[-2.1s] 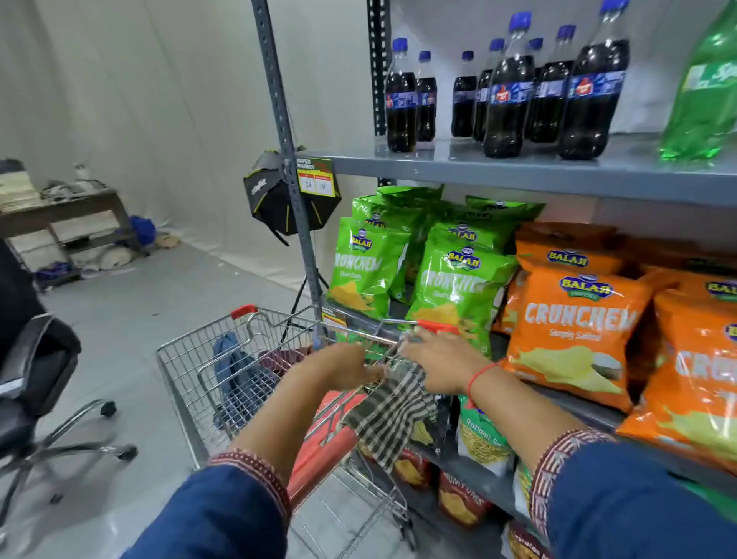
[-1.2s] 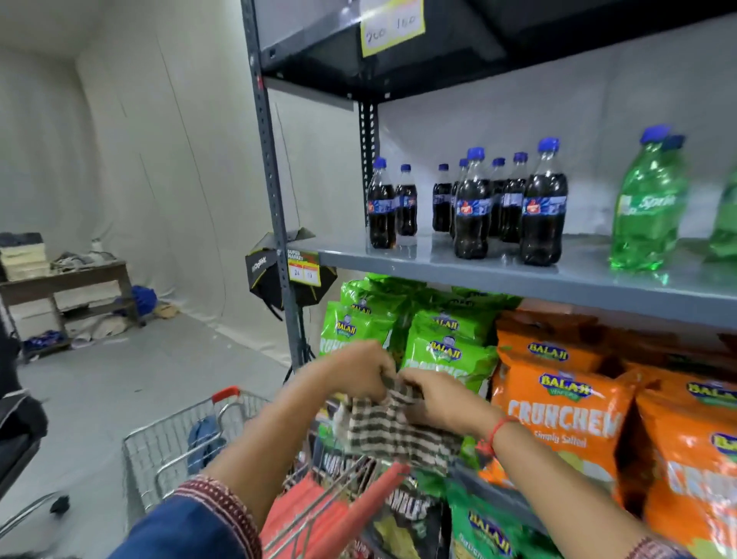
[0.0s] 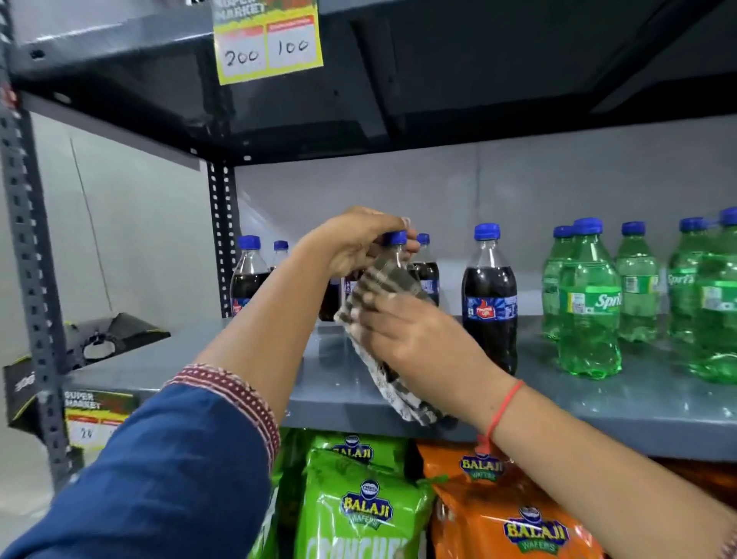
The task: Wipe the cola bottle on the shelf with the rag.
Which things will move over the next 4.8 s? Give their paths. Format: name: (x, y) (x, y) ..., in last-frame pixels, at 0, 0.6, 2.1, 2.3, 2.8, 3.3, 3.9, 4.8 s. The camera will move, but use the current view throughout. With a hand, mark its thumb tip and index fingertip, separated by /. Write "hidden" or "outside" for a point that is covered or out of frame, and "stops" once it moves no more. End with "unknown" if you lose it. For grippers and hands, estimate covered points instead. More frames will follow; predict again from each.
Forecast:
checkered rag: (382, 340) (384, 340) (368, 348) (368, 349) (375, 356) (373, 343) (503, 344) (467, 341)
left hand: (408, 224)/(415, 240) (409, 225)/(417, 242) (410, 225)/(418, 244) (409, 225)/(417, 244) (410, 225)/(418, 244) (412, 225)/(418, 243) (533, 191)/(526, 196) (497, 223)/(507, 226)
right hand: (379, 333)/(356, 321) (364, 375)/(341, 340) (374, 371)/(351, 330) (376, 370)/(351, 332) (379, 366)/(355, 327) (396, 353)/(378, 356) (545, 325)/(500, 323) (492, 367)/(453, 320)

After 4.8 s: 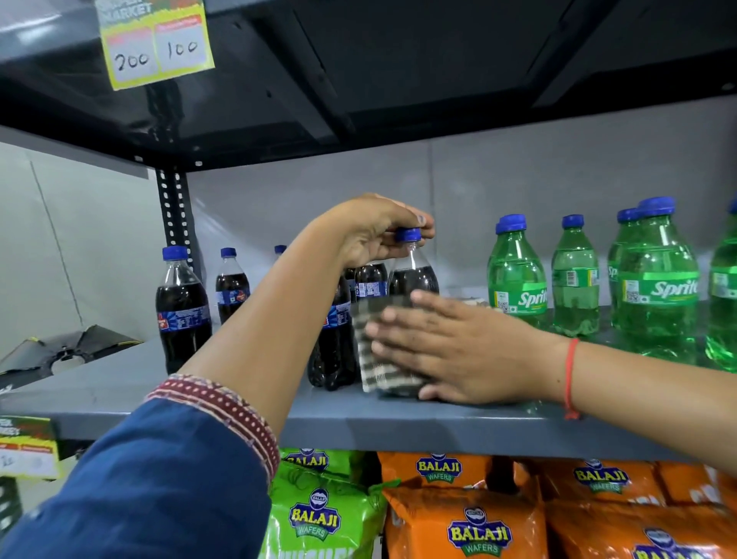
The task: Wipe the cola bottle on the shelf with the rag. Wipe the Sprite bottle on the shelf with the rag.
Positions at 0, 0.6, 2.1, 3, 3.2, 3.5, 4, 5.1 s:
checkered rag: (391, 346) (386, 328) (525, 334) (500, 341) (500, 313) (497, 328) (504, 316) (386, 417)
left hand: (421, 223)/(432, 226) (421, 223)/(433, 225) (541, 141)/(533, 161) (528, 209)/(535, 221) (529, 209)/(536, 221) (529, 209)/(536, 222) (530, 210)/(536, 222) (325, 417)/(326, 439)
right hand: (415, 372)/(379, 325) (406, 358)/(375, 306) (581, 361)/(513, 335) (533, 362)/(490, 304) (533, 353)/(491, 295) (531, 357)/(485, 301) (548, 359)/(492, 303) (410, 442)/(398, 417)

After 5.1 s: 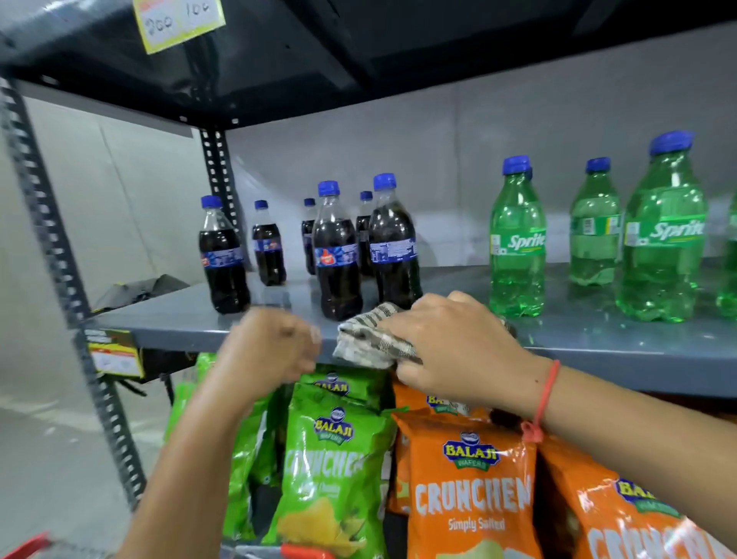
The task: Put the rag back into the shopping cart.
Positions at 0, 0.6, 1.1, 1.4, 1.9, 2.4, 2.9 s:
checkered rag: (378, 337) (299, 406) (133, 545) outside outside outside outside
left hand: (327, 334)/(327, 350) (244, 345)/(269, 361) (17, 488)/outside outside outside outside outside
right hand: (396, 357)/(390, 339) (261, 402)/(278, 364) (206, 427)/(192, 427) (228, 484)/(211, 483) outside outside outside

